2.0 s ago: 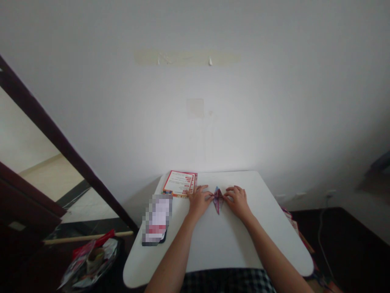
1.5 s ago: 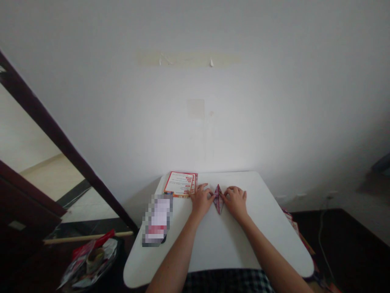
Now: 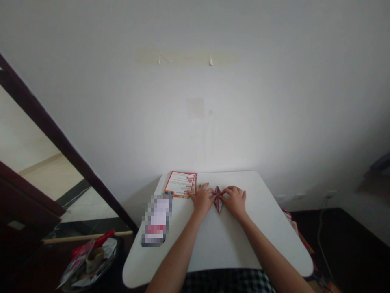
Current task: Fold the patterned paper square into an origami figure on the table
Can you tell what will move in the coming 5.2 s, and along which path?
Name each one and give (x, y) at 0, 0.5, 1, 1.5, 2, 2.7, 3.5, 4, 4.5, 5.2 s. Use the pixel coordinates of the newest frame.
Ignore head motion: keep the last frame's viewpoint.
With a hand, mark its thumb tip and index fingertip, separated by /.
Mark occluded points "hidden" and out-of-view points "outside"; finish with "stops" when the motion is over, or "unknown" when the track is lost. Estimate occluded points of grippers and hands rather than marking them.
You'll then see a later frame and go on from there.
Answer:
left hand: (216, 196)/(215, 194) (216, 197)/(216, 194) (217, 197)/(215, 195) (215, 198)/(215, 195) (214, 197)/(214, 195) (214, 197)/(214, 194) (214, 200)/(215, 197) (217, 207)/(215, 196) (219, 212)/(214, 195) (218, 217)/(214, 194)

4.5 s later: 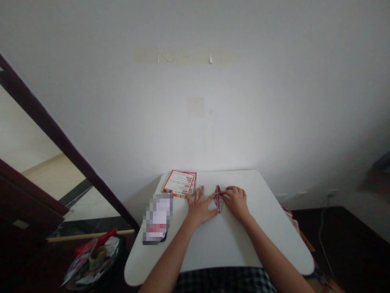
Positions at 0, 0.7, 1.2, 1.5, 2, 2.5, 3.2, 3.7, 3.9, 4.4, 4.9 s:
left hand: (220, 211)/(215, 194) (219, 216)/(214, 194) (216, 206)/(215, 193) (217, 207)/(215, 194) (217, 207)/(215, 193) (219, 209)/(215, 192) (212, 202)/(213, 194) stops
right hand: (223, 197)/(221, 194) (223, 197)/(221, 193) (222, 201)/(220, 194) (222, 210)/(220, 194) (222, 215)/(221, 194) (226, 201)/(222, 196) (224, 203)/(219, 195) (222, 203)/(218, 198) (221, 204)/(218, 201) (219, 203)/(217, 202) (219, 200)/(217, 200)

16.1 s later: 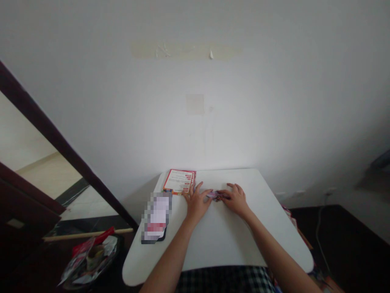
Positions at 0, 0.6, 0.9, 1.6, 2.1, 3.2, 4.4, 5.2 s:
right hand: (222, 198)/(220, 191) (223, 201)/(219, 198) (222, 203)/(217, 200) (223, 202)/(216, 199) (220, 204)/(215, 201) (219, 199)/(217, 199) (220, 198)/(221, 199) (219, 198)/(221, 199)

